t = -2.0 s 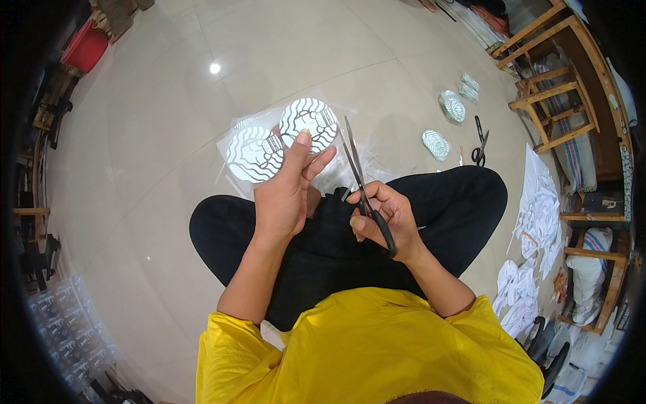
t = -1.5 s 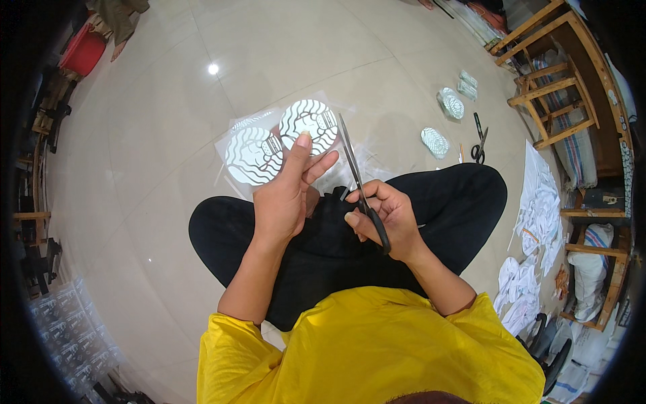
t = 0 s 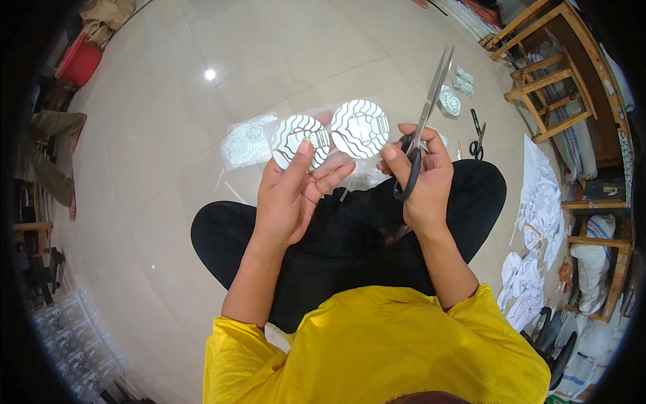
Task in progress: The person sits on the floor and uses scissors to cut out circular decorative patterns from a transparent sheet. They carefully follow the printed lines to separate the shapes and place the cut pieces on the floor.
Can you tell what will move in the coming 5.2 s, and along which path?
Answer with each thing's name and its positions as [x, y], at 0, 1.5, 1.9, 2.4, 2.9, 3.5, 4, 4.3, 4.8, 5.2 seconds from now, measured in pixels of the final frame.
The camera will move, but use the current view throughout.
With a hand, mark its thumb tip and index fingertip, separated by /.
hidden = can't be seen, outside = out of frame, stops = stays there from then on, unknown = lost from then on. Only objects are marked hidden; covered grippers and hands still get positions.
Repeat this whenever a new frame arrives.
black-handled scissors: [420, 131] [362, 205] [362, 203] [363, 201] [363, 193] [386, 212] [414, 164] [427, 163] [432, 153] [432, 151]
pair of round patterned decals: [331, 135] [325, 135] [327, 134] [335, 137] [346, 144] [327, 141] [389, 168] [418, 163] [417, 131] [435, 140]
left hand: [304, 140]/[319, 121] [301, 142]/[314, 112] [303, 141]/[313, 113] [310, 146]/[314, 117] [320, 153]/[329, 123] [306, 146]/[312, 121] [372, 179]/[377, 163] [391, 165]/[389, 157] [405, 131]/[398, 132] [405, 129]/[398, 124]
right hand: [383, 154]/[398, 133] [348, 236]/[353, 215] [349, 234]/[354, 215] [349, 231]/[354, 212] [349, 221]/[354, 203] [362, 210]/[373, 190] [394, 175]/[405, 151] [413, 172]/[422, 154] [422, 165]/[438, 151] [424, 160]/[436, 149]

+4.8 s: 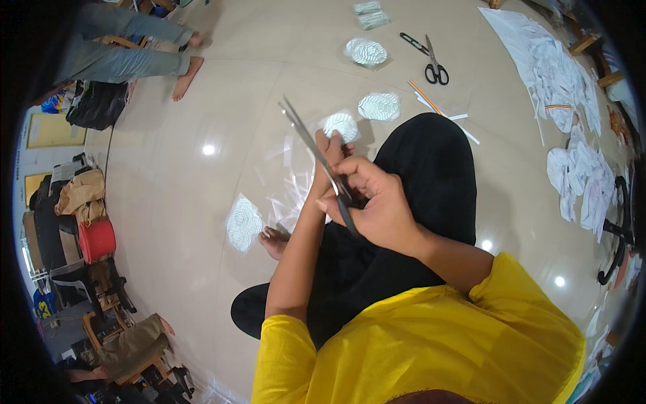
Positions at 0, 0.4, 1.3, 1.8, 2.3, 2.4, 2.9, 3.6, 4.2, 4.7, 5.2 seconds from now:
black-handled scissors: [331, 180] [335, 172] [350, 165] [345, 168] [312, 248] [310, 252] [307, 252] [310, 251] [306, 246] [302, 239] [302, 237]
pair of round patterned decals: [341, 127] [375, 110] stops
clear sheet with two round patterns: [243, 222] [243, 222] [249, 216] [211, 217] [201, 253] [201, 258] [200, 260] [198, 265] [209, 261] [217, 262] [221, 264]
left hand: [336, 133]/[335, 134] [347, 117]/[339, 116] [251, 224]/[230, 211] [213, 211]/[209, 213] [208, 230]/[201, 214] [207, 235]/[200, 218] [210, 239]/[200, 222] [208, 243]/[198, 223] [216, 243]/[206, 220] [227, 244]/[215, 219] [230, 244]/[220, 218]
right hand: [327, 202]/[336, 172] [332, 190]/[340, 164] [330, 184]/[339, 160] [328, 187]/[335, 164] [312, 271]/[309, 250] [312, 276]/[309, 255] [313, 275]/[306, 260] [314, 274]/[309, 258] [309, 270]/[306, 253] [304, 265]/[305, 249] [302, 261]/[303, 248]

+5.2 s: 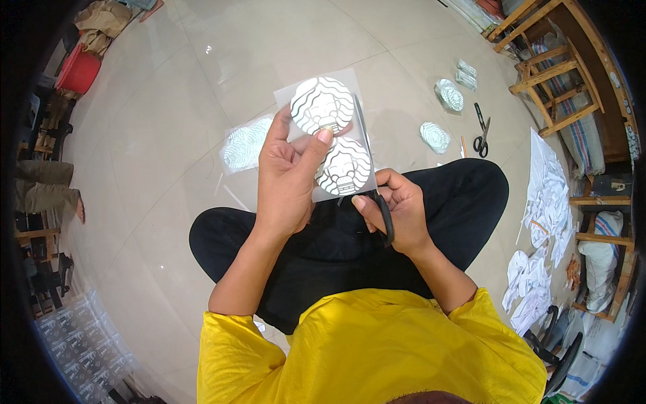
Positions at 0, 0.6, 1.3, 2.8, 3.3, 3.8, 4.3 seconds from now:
black-handled scissors: [373, 180] [381, 173] [411, 153] [353, 192] [355, 188] [355, 187] [358, 181]
clear sheet with two round patterns: [331, 135] [343, 146] [349, 155] [264, 131] [270, 134] [270, 134] [276, 136]
left hand: [328, 130]/[309, 104] [343, 141]/[325, 110] [353, 151]/[344, 123] [292, 121]/[302, 109] [299, 125]/[307, 111] [298, 125]/[307, 111] [307, 127]/[315, 118]
right hand: [356, 202]/[363, 191] [363, 194]/[369, 181] [390, 167]/[394, 152] [338, 216]/[342, 193] [340, 213]/[344, 191] [340, 212]/[345, 193] [342, 207]/[348, 189]

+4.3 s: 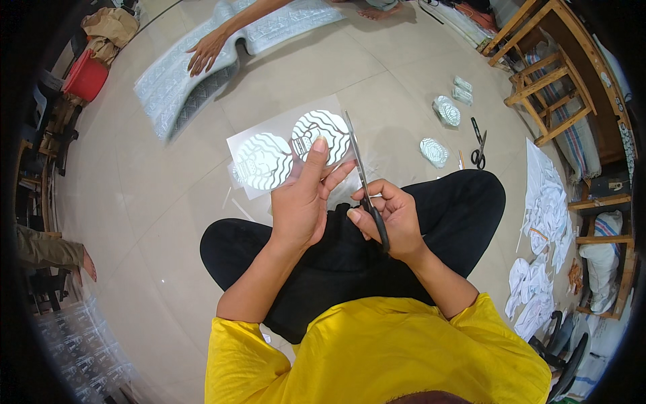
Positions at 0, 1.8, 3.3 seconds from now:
black-handled scissors: [365, 192] [484, 166] [468, 167]
clear sheet with two round patterns: [292, 148] [448, 188] [435, 179]
clear sheet with two round patterns: hidden [266, 190] [233, 186]
left hand: [321, 141]/[327, 133] [251, 191]/[246, 171] [222, 173]/[228, 163]
right hand: [351, 215]/[356, 199] [459, 169]/[472, 158] [448, 170]/[464, 157]

